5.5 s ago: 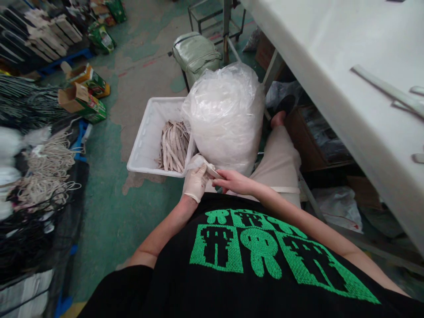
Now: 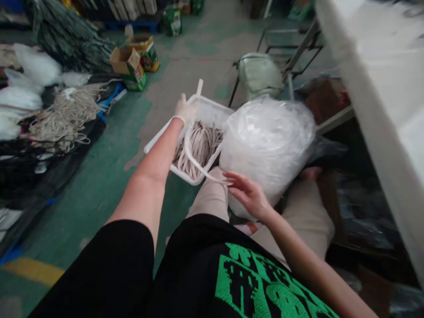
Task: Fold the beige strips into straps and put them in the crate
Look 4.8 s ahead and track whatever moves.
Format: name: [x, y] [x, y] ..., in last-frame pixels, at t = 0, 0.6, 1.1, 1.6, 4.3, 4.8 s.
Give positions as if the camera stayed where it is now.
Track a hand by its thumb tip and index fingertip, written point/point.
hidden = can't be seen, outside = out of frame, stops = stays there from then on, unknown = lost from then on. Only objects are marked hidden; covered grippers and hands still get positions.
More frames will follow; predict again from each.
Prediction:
left hand: [197, 99]/[191, 96] [249, 127]/[246, 119] [249, 121]/[247, 121] unknown
right hand: [231, 189]/[226, 177] [306, 229]/[302, 222] [305, 226]/[298, 219] [301, 221]/[294, 217] unknown

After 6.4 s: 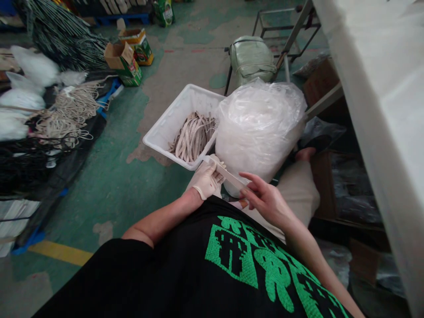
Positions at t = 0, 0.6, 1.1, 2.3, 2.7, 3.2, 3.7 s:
beige strip: [233, 180] [221, 161] [234, 169] [258, 187] [246, 179] [268, 217] [248, 220]
left hand: [216, 162]/[219, 163] [222, 160]/[226, 159] [227, 160]/[228, 158] [231, 161]/[235, 161] [243, 172]/[249, 173] [206, 154]/[214, 155] unknown
right hand: [240, 187]/[235, 174] [242, 178]/[237, 162] [245, 176]/[241, 159] [271, 215]/[263, 200] [265, 195]/[258, 196] [366, 238]/[356, 239] [305, 173]/[291, 162]

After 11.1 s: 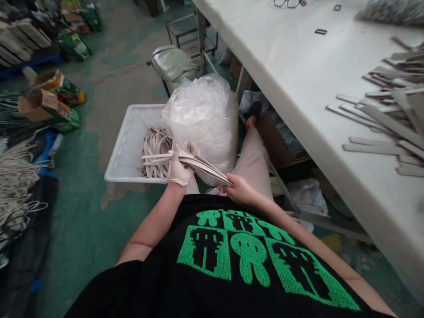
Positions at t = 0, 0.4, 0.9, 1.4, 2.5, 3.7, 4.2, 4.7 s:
bunch of beige strips: [207, 169] [212, 173] [207, 175] [206, 179] [213, 181] [211, 174] [205, 170] [216, 169]
left hand: [177, 144]/[185, 140] [182, 148]/[191, 145] [181, 148]/[181, 142] [181, 151]/[180, 142] [196, 154]/[196, 148] [195, 149]/[196, 144] [200, 152]/[197, 147] [199, 150]/[201, 154]
right hand: [223, 189]/[220, 187] [228, 196]/[222, 192] [221, 192]/[218, 191] [207, 177]/[206, 184] [213, 182]/[211, 183] [210, 155]/[206, 158] [196, 159]/[193, 162] [206, 164]/[201, 163]

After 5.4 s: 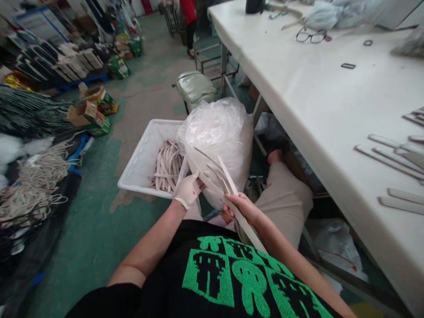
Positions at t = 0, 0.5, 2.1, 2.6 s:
bunch of beige strips: [231, 199] [239, 188] [231, 195] [223, 196]
clear plastic sleeve: hidden hidden [205, 164] [202, 190]
left hand: [199, 170]/[203, 173] [228, 175]/[230, 175] [206, 183]/[210, 182] [213, 203]/[214, 202]
right hand: [224, 194]/[225, 207] [228, 186]/[230, 185] [222, 184]/[215, 185] [210, 186]/[212, 187]

